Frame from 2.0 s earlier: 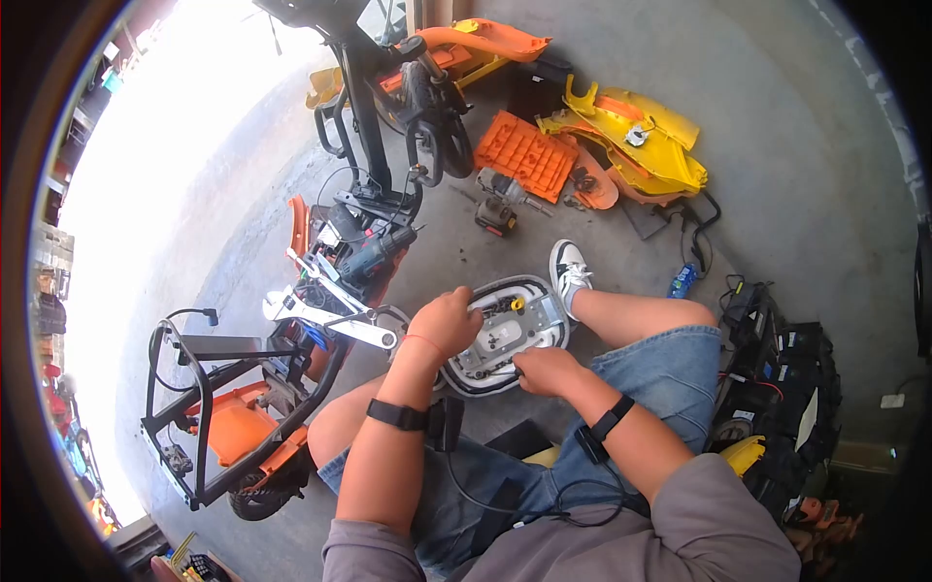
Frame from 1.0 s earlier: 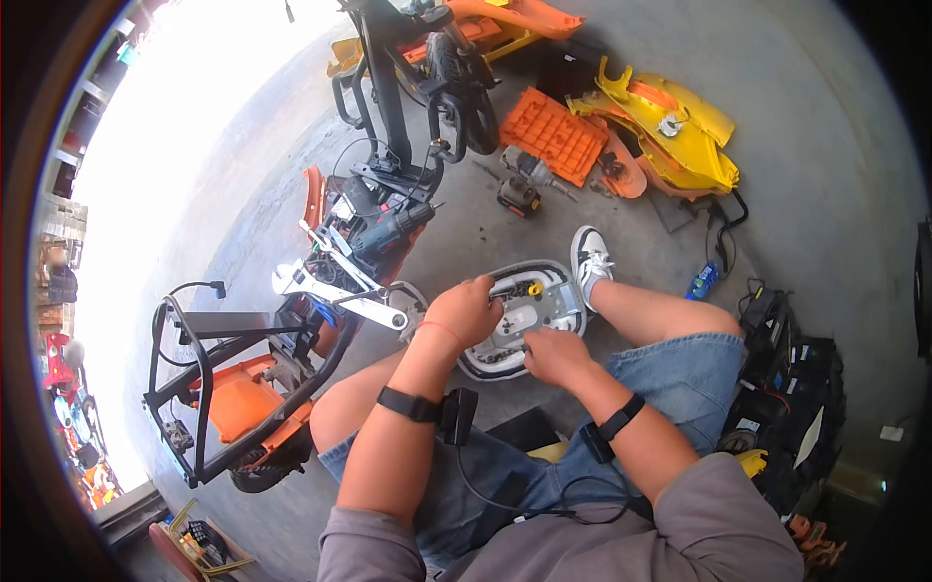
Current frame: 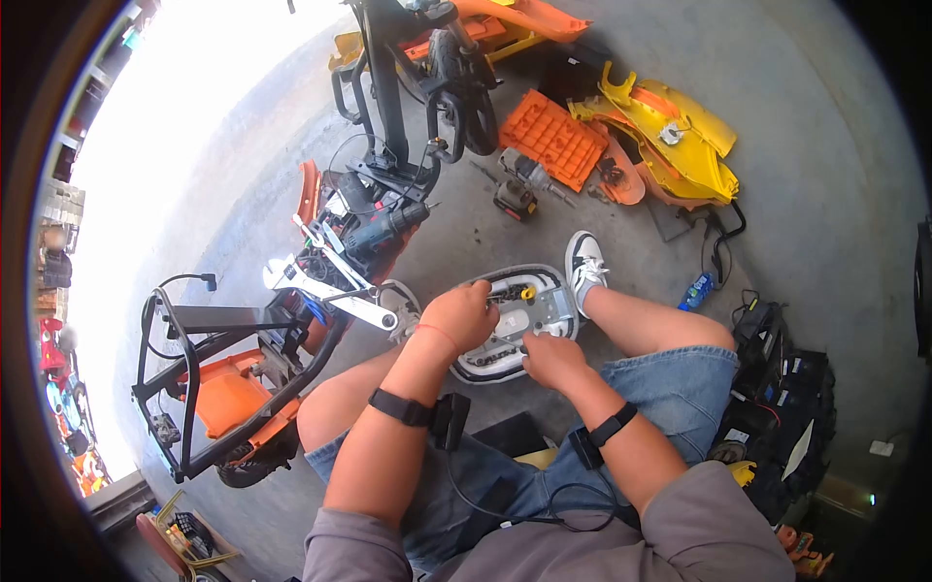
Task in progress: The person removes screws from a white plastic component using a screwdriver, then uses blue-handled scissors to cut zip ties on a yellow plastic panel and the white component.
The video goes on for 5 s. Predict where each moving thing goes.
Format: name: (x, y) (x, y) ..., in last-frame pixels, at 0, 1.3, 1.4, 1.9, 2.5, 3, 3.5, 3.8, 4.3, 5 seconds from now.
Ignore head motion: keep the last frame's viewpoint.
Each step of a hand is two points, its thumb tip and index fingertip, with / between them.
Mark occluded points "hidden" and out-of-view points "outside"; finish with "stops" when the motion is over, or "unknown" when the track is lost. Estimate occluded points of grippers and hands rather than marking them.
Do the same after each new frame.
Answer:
black-handled screwdriver: (521, 348) (529, 341) (529, 344) (524, 349) (530, 340) (529, 341) (536, 333) (534, 344) (527, 337) (525, 336)
right hand: (534, 355)/(533, 347) (540, 347)/(539, 341) (537, 352)/(538, 342) (536, 353)/(536, 344) (538, 347)/(540, 338) (539, 347)/(539, 340) (541, 340)/(544, 330) (542, 349)/(542, 340) stops

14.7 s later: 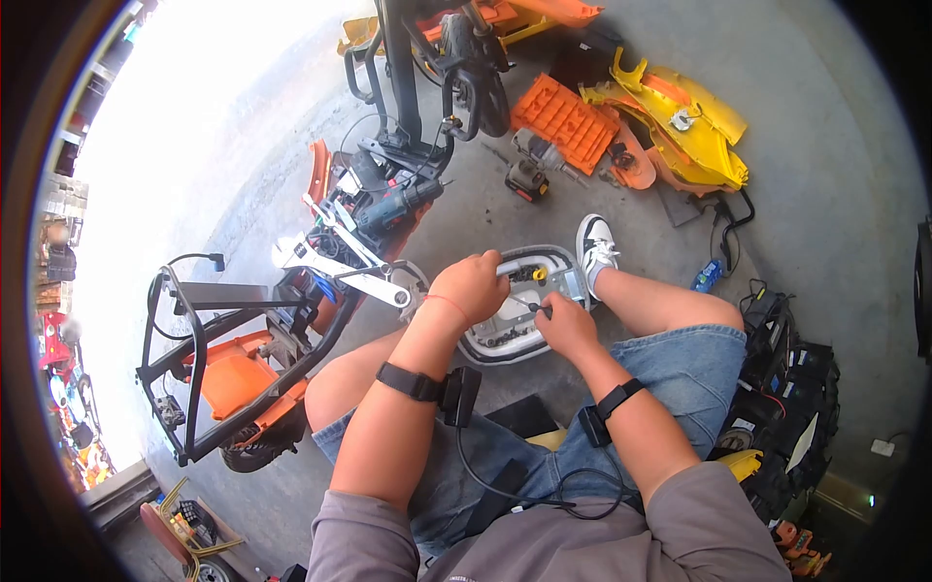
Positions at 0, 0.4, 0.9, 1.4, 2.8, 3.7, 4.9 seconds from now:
black-handled screwdriver: (534, 307) (543, 310) (563, 325) (557, 329) (537, 329) hidden (551, 326)
left hand: (502, 277)/(492, 266) (498, 280)/(488, 271) (505, 296)/(503, 279) (576, 352)/(571, 325) (569, 361)/(572, 360) (577, 372)/(580, 366) (585, 387)/(572, 363)
right hand: (541, 313)/(549, 306) (550, 315)/(557, 307) (569, 337)/(571, 328) (566, 333)/(572, 324) (550, 326)/(554, 325) (561, 331)/(557, 330) (561, 330)/(563, 332)

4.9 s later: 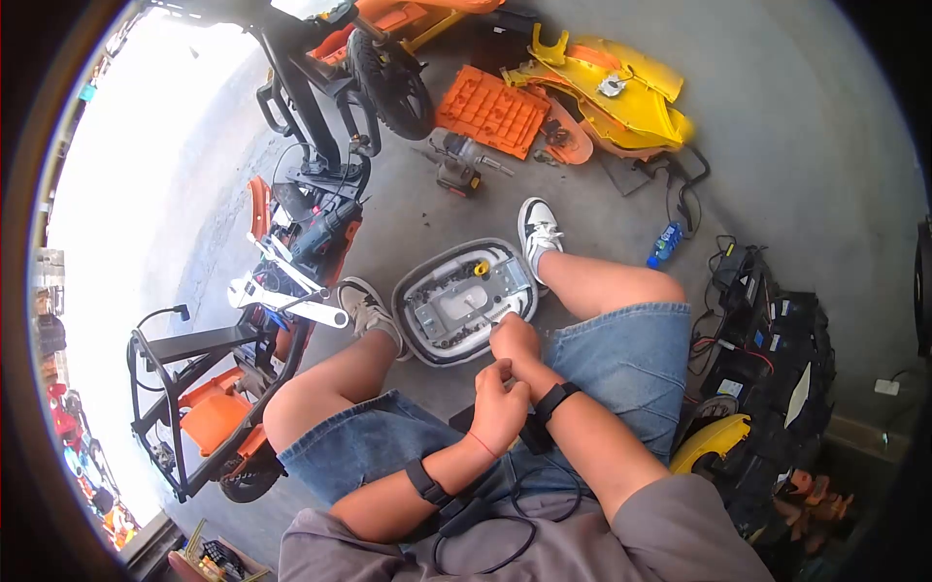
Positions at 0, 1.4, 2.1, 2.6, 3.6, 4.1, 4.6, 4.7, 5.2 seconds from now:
black-handled screwdriver: (491, 322) (473, 305) (468, 314) (480, 300) (472, 301) (476, 299) (466, 303) (468, 305) (488, 301)
left hand: (519, 383)/(507, 359) (312, 251)/(317, 234) (346, 258)/(345, 249) (359, 258)/(356, 251) (379, 258)/(372, 251) (358, 260)/(351, 253) stops
right hand: (500, 325)/(505, 326) (497, 320)/(496, 314) (484, 325)/(490, 323) (500, 317)/(501, 308) (491, 313)/(493, 311) (472, 295)/(475, 301) (485, 309)/(491, 308) (484, 312)/(489, 313) (486, 296)/(489, 298)

